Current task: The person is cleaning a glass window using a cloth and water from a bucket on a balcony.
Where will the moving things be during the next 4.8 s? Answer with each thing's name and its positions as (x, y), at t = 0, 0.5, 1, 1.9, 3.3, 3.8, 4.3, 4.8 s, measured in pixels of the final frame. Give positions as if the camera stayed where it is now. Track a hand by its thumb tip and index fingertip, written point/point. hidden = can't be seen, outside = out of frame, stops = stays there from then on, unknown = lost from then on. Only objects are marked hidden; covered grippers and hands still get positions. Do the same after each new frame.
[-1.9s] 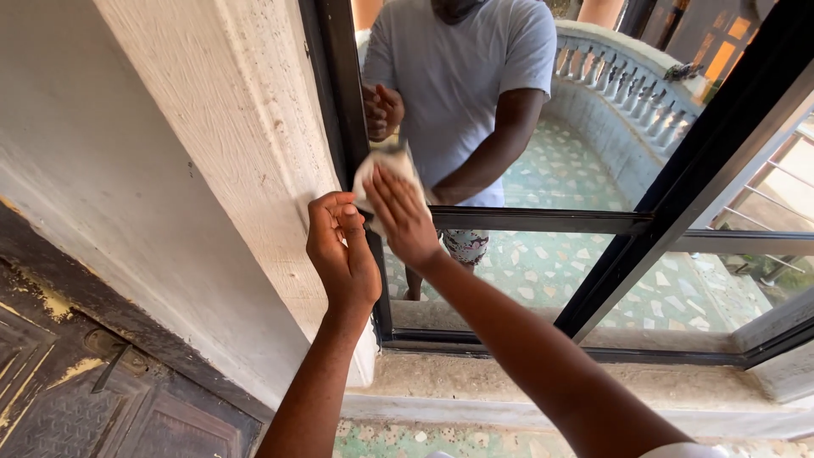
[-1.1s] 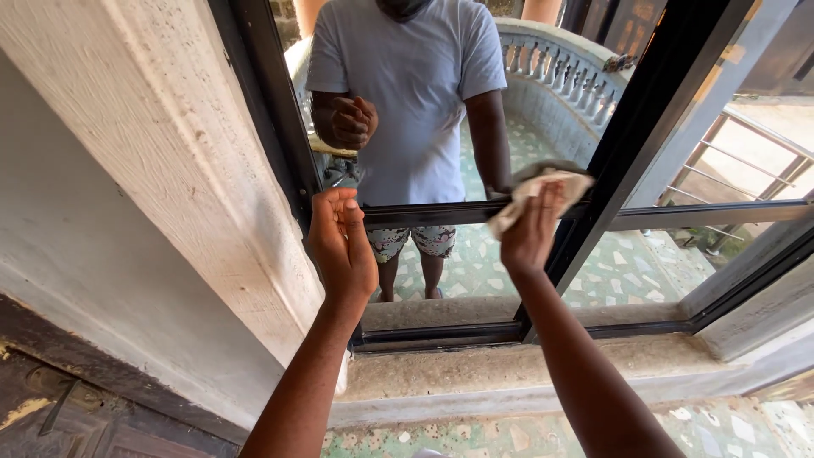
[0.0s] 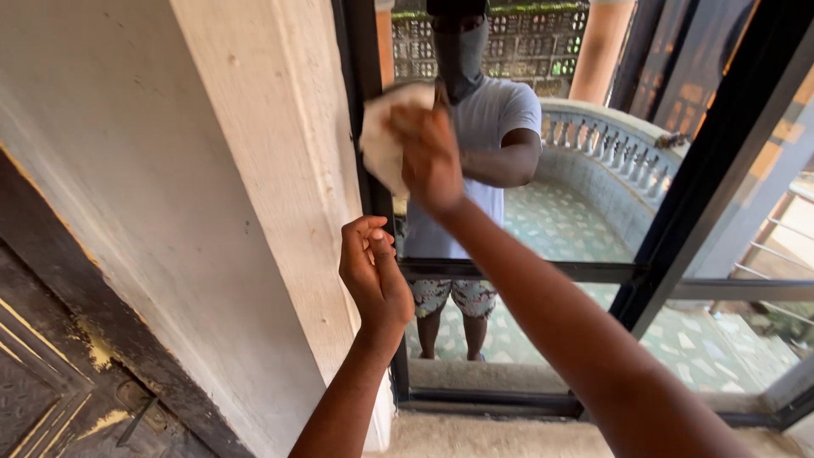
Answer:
off-white cleaning cloth: (394, 134) (393, 50) (412, 249) (390, 16) (651, 177) (573, 240) (415, 240) (492, 229)
left hand: (378, 229)/(384, 220) (365, 179)/(374, 170) (375, 195)/(382, 189) (438, 84)/(435, 77) (461, 175)/(459, 169) (422, 253)/(424, 251) (404, 267)/(403, 261) (435, 254)/(434, 251)
right hand: (406, 146)/(391, 134) (385, 85)/(372, 64) (406, 284)/(393, 262) (387, 86)/(367, 30) (640, 189)/(661, 160) (540, 252)/(573, 233) (408, 262)/(403, 233) (490, 238)/(489, 219)

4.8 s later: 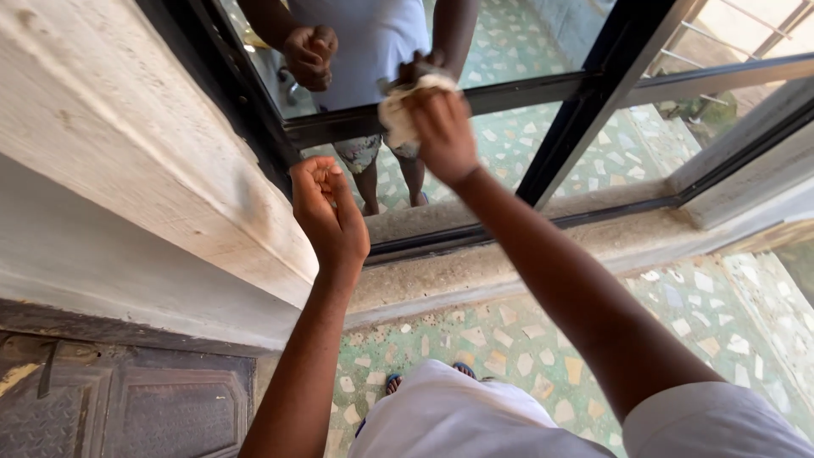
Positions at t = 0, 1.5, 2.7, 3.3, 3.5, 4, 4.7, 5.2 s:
off-white cleaning cloth: (413, 107) (530, 113) (357, 154) (421, 133) (442, 146) (513, 115) (550, 120) (489, 156)
left hand: (335, 168)/(334, 162) (378, 180)/(374, 176) (325, 205)/(322, 200) (371, 186)/(367, 180) (402, 171)/(398, 167) (435, 158)/(429, 153) (405, 177)/(404, 176) (371, 200)/(377, 202)
right hand: (413, 120)/(406, 94) (498, 129)/(540, 108) (368, 169)/(344, 162) (431, 140)/(404, 138) (460, 155)/(435, 153) (499, 133)/(504, 105) (557, 92)/(555, 112) (528, 129)/(513, 131)

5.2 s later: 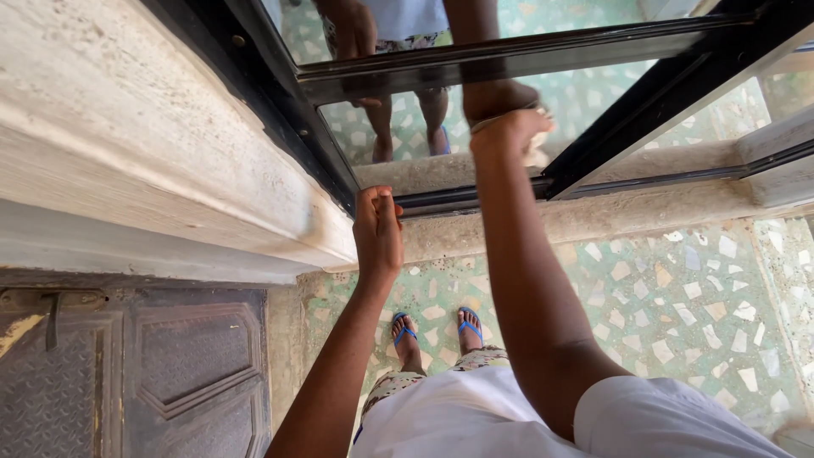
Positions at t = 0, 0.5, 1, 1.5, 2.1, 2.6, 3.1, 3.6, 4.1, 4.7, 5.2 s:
off-white cleaning cloth: (534, 137) (369, 171) (383, 150) (313, 109) (361, 182) (380, 207) (417, 203) (485, 188) (563, 189) (540, 194) (557, 190)
left hand: (387, 193)/(394, 192) (345, 219)/(357, 217) (349, 232)/(351, 226) (339, 234)/(340, 225) (367, 251)/(368, 243) (374, 249)/(373, 245) (387, 249)/(386, 246) (421, 242)/(419, 238) (488, 238)/(487, 233) (507, 217)/(514, 221) (500, 219)/(504, 221)
right hand: (593, 113)/(570, 109) (507, 114)/(503, 99) (400, 144)/(398, 123) (300, 162)/(288, 114) (377, 203)/(350, 190) (393, 215)/(370, 212) (433, 211)/(424, 206) (491, 200)/(472, 196) (552, 213)/(549, 207) (555, 185)/(550, 177) (564, 182)/(577, 176)

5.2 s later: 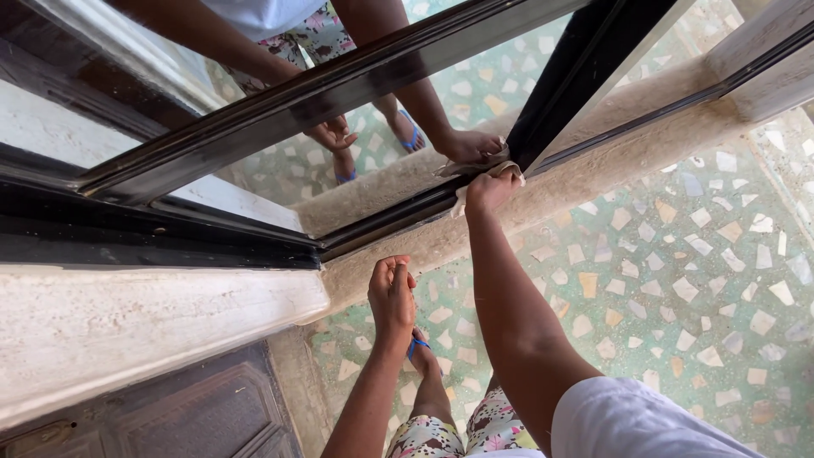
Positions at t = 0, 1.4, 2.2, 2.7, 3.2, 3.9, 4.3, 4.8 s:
off-white cleaning cloth: (490, 182) (441, 213) (529, 153) (594, 112) (508, 96) (417, 219) (380, 213) (280, 227)
left hand: (401, 262)/(409, 260) (348, 260)/(365, 261) (345, 272)/(379, 278) (339, 283)/(371, 286) (345, 302)/(377, 301) (337, 336)/(357, 327) (335, 338)/(344, 324) (323, 328)/(335, 317)
right hand: (493, 173)/(507, 160) (454, 204)/(446, 190) (529, 149)/(540, 132) (562, 143)/(570, 112) (450, 149)/(503, 84) (429, 220)/(397, 230) (387, 223)/(353, 231) (293, 269)/(246, 247)

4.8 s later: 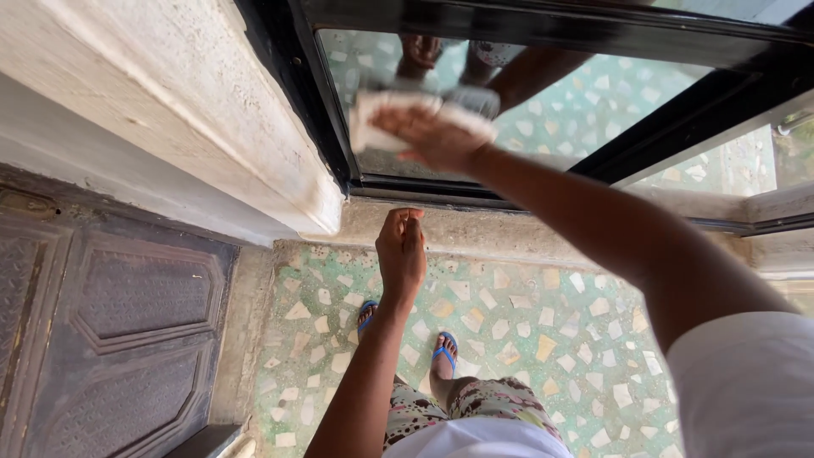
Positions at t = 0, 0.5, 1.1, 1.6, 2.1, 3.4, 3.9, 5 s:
off-white cleaning cloth: (410, 122) (419, 185) (422, 194) (413, 86) (627, 110) (399, 109) (464, 179) (558, 346)
left hand: (412, 218)/(422, 216) (376, 229)/(385, 224) (397, 255)/(407, 252) (456, 226)/(465, 223) (484, 201)/(488, 205) (380, 187)/(395, 192) (390, 210)/(399, 214) (526, 324)/(528, 326)
right hand: (396, 163)/(373, 123) (432, 200)/(400, 192) (421, 213)/(391, 194) (405, 125)/(371, 81) (574, 135)/(591, 96) (389, 128)/(395, 99) (469, 197)/(456, 189) (569, 346)/(571, 318)

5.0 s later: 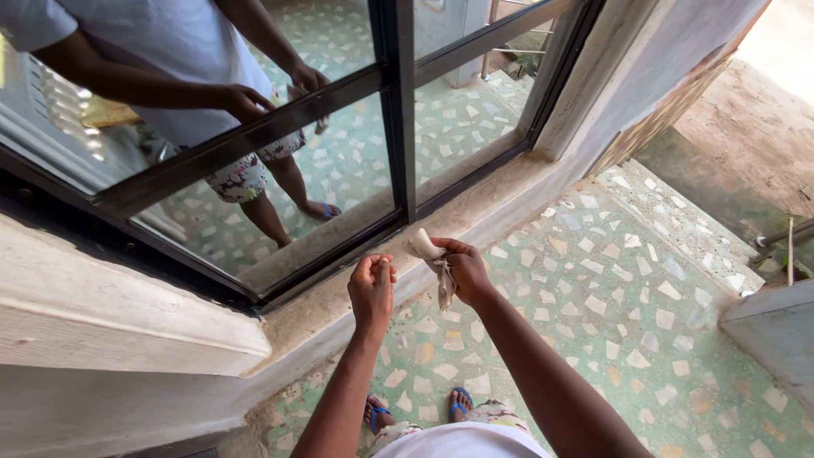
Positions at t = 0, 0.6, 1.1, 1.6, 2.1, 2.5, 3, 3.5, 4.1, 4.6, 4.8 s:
off-white cleaning cloth: (435, 263) (480, 260) (428, 183) (360, 85) (289, 135) (146, 215) (45, 193) outside outside outside outside
left hand: (385, 258)/(391, 260) (455, 238)/(450, 266) (370, 206)/(385, 233) (251, 232)/(282, 252) (195, 251)/(229, 266) (152, 271)/(194, 282) (111, 275)/(159, 286) outside (16, 84)/(17, 77) (217, 61)/(213, 54) (261, 75)/(258, 68)
right hand: (440, 258)/(427, 243) (491, 242)/(479, 230) (433, 184)/(433, 155) (352, 96)/(352, 78) (281, 133)/(282, 124) (149, 220)/(132, 217) (53, 213)/(23, 205) outside outside outside outside

